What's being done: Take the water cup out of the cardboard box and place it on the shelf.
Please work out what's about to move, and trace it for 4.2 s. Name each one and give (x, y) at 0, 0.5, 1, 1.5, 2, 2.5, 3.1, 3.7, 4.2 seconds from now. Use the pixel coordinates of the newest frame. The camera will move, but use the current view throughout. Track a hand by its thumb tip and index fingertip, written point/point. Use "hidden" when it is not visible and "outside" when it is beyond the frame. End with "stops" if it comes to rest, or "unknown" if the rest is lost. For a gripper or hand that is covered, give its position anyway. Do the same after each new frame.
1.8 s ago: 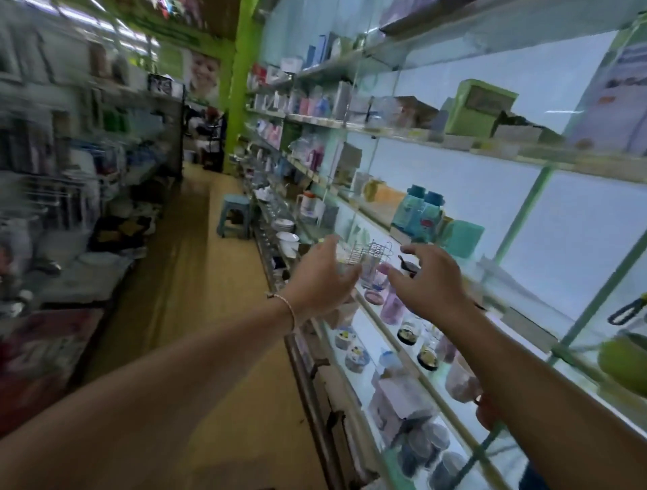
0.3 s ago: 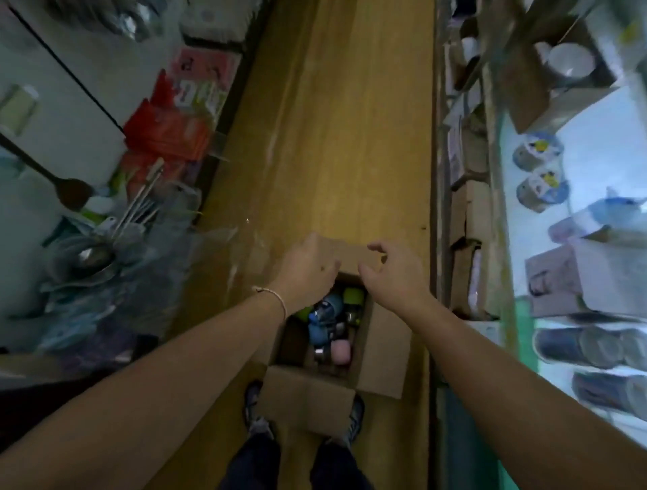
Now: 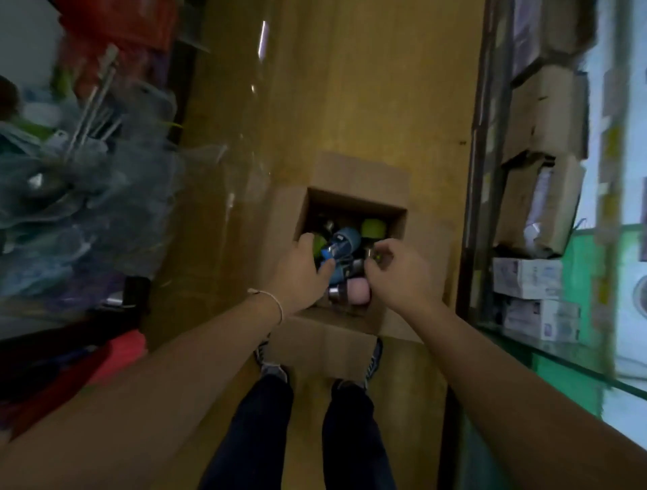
blue-sleeved glass cup with steel lid: (342, 245) (342, 245) (342, 245) (342, 245) (341, 237) (349, 230) (348, 251) (363, 275) (449, 298)
left hand: (331, 259)/(311, 236) (325, 279)/(313, 266) (317, 280)/(306, 271) (318, 259)/(315, 259) (327, 261)/(323, 247) (347, 242)/(346, 221) (350, 262)/(346, 245) (372, 287)/(365, 259) (471, 332)/(457, 255)
right hand: (368, 256)/(374, 242) (335, 289)/(339, 282) (329, 282)/(335, 270) (323, 261)/(328, 242) (331, 255)/(337, 233) (339, 235)/(352, 221) (341, 261)/(348, 246) (354, 298)/(366, 263) (429, 345)/(445, 262)

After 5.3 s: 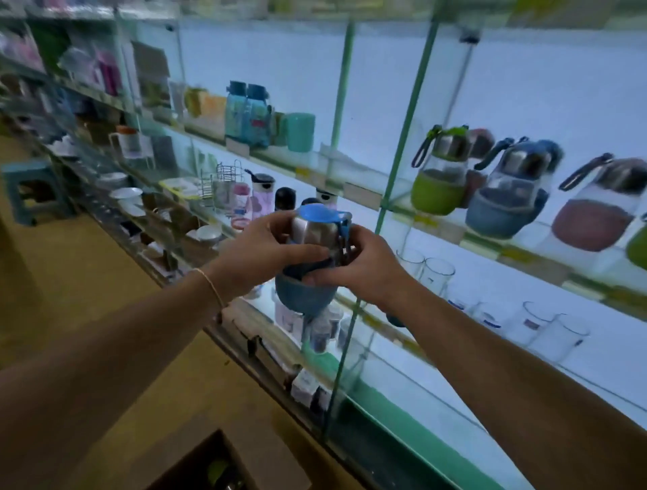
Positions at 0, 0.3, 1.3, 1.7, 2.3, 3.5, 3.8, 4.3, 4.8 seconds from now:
blue-sleeved glass cup with steel lid: (311, 258) (429, 194) (645, 207) (617, 216) (617, 215) hidden hidden hidden hidden
left hand: (324, 260)/(321, 232) (452, 187)/(436, 169) outside/(634, 174) (630, 206)/(610, 183) (625, 197)/(593, 161) (189, 199)/(175, 188) (116, 239)/(103, 234) (137, 349)/(117, 353) (176, 463)/(162, 469)
right hand: (307, 280)/(321, 238) (420, 216)/(434, 181) (622, 215)/(641, 189) (598, 218)/(615, 199) (639, 195)/outside (236, 209)/(261, 177) (175, 252)/(190, 219) (160, 354)/(164, 329) (199, 458)/(200, 436)

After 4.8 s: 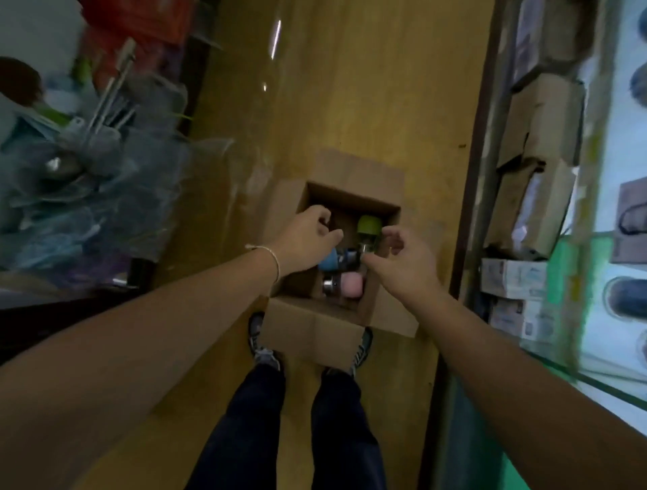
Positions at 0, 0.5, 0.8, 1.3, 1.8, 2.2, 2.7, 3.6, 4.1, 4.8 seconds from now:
pink-sleeved glass cup with steel lid: (345, 285) (345, 285) (345, 285) (339, 284) (339, 286) (346, 270) (423, 225) hidden hidden hidden
left hand: (342, 228)/(330, 212) (336, 272)/(328, 265) (329, 279)/(324, 276) (333, 280)/(328, 278) (331, 278)/(327, 273) (343, 260)/(333, 255) (433, 202)/(403, 186) unknown
right hand: (363, 251)/(384, 225) (333, 285)/(346, 270) (339, 287)/(345, 270) (338, 292)/(344, 271) (335, 299)/(344, 279) (341, 289)/(357, 271) (401, 265)/(436, 228) unknown

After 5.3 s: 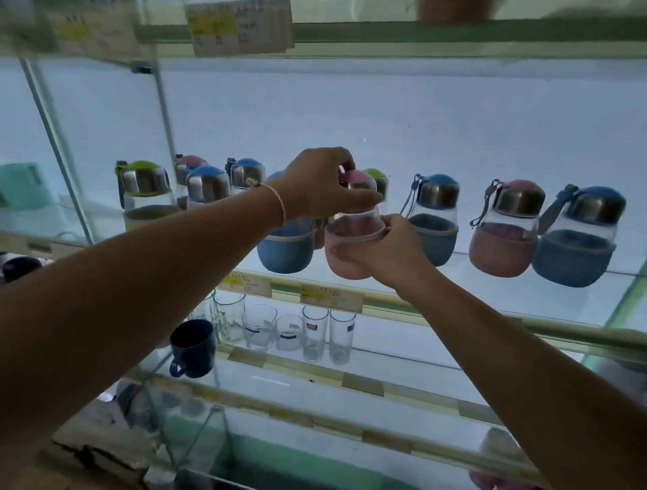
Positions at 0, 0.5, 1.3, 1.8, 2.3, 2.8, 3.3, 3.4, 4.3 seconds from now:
left hand: (377, 194)/(356, 176) (383, 207)/(362, 185) (312, 196)/(293, 167) (103, 241)/(95, 226) outside outside outside outside outside
right hand: (328, 239)/(366, 219) (336, 245)/(366, 226) (313, 232)/(357, 187) (98, 281)/(136, 230) outside outside outside outside outside

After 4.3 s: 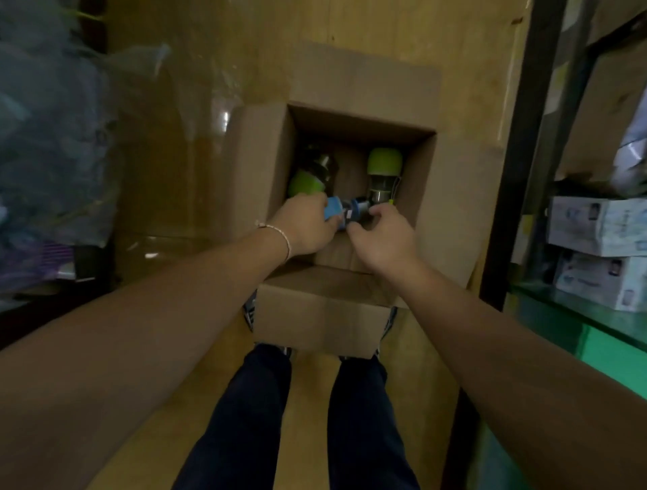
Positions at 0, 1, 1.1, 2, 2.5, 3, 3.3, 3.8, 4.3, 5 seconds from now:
blue-sleeved glass cup with steel lid: (345, 210) (344, 213) (342, 217) (441, 196) hidden hidden hidden hidden hidden hidden
left hand: (339, 213)/(322, 209) (339, 225)/(329, 201) (340, 230)/(328, 207) (446, 267)/(393, 206) unknown
right hand: (352, 222)/(369, 214) (336, 204)/(334, 214) (332, 208)/(332, 216) (403, 193)/(424, 196) unknown

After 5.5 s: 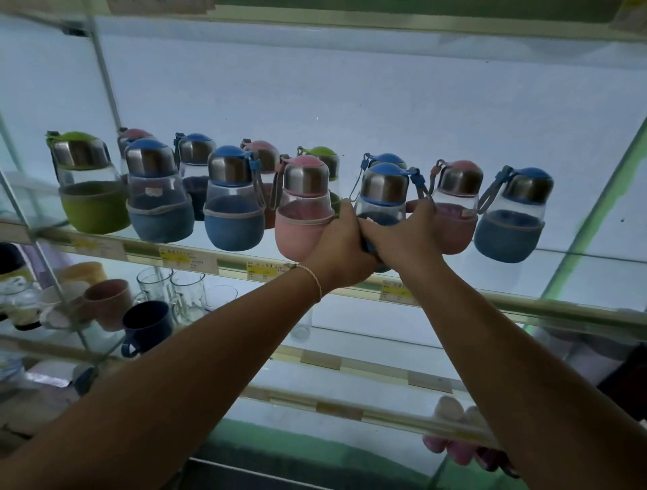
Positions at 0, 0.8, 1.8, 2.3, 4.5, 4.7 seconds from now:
blue-sleeved glass cup with steel lid: (382, 214) (369, 209) hidden hidden hidden hidden
left hand: (383, 255)/(359, 206) (334, 260)/(330, 229) outside outside outside outside
right hand: (352, 218)/(397, 204) (312, 218)/(380, 189) outside outside outside outside

